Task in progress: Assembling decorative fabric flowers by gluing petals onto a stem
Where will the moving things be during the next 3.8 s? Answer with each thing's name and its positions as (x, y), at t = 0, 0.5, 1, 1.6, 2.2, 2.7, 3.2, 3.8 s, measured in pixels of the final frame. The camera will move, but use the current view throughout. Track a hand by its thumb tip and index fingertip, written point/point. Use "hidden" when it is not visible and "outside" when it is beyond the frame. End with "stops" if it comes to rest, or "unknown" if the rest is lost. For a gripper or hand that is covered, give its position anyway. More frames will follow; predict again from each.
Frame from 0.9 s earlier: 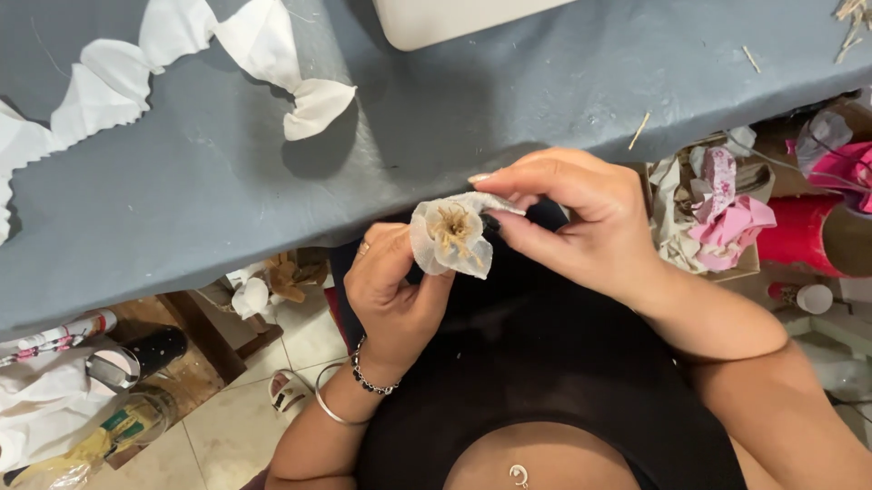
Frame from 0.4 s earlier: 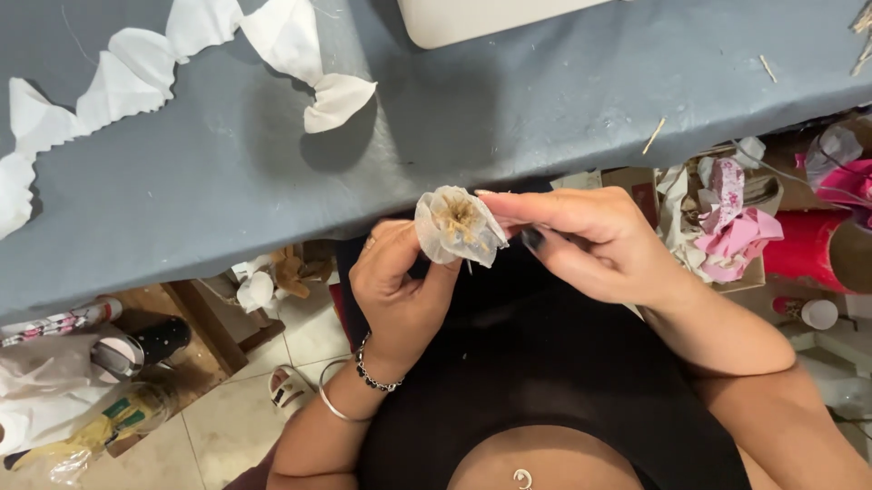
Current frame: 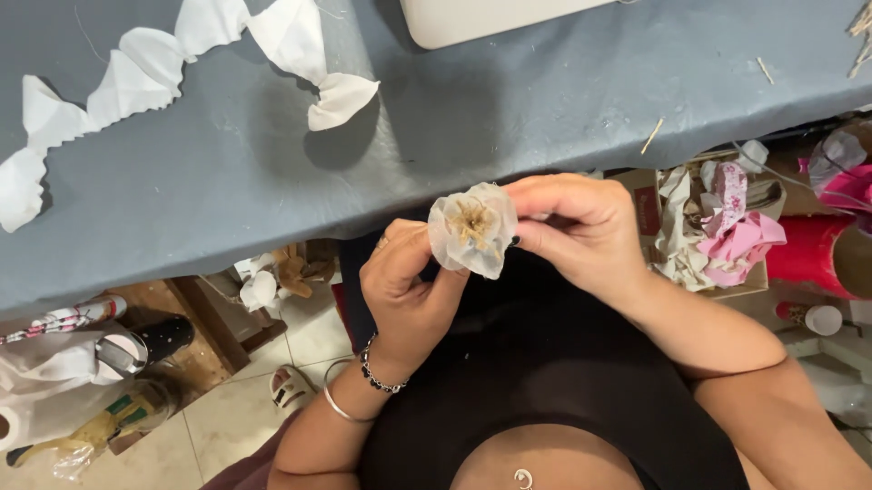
white fabric flower on a wooden stem: (471, 229) (474, 233) (482, 245) (486, 263) (474, 246) (532, 290) (493, 242) (280, 307)
left hand: (472, 245)/(461, 240) (467, 241)/(464, 247) (474, 252)/(469, 267) (469, 255)/(471, 263) (470, 249)/(472, 259) (524, 292)/(527, 283) (484, 247)/(485, 244) (232, 317)/(297, 222)
right hand: (498, 235)/(496, 210) (488, 233)/(495, 229) (487, 243)/(508, 245) (498, 251)/(506, 243) (499, 246)/(497, 235) (556, 278)/(571, 251) (583, 239)/(572, 192) (518, 222)/(493, 126)

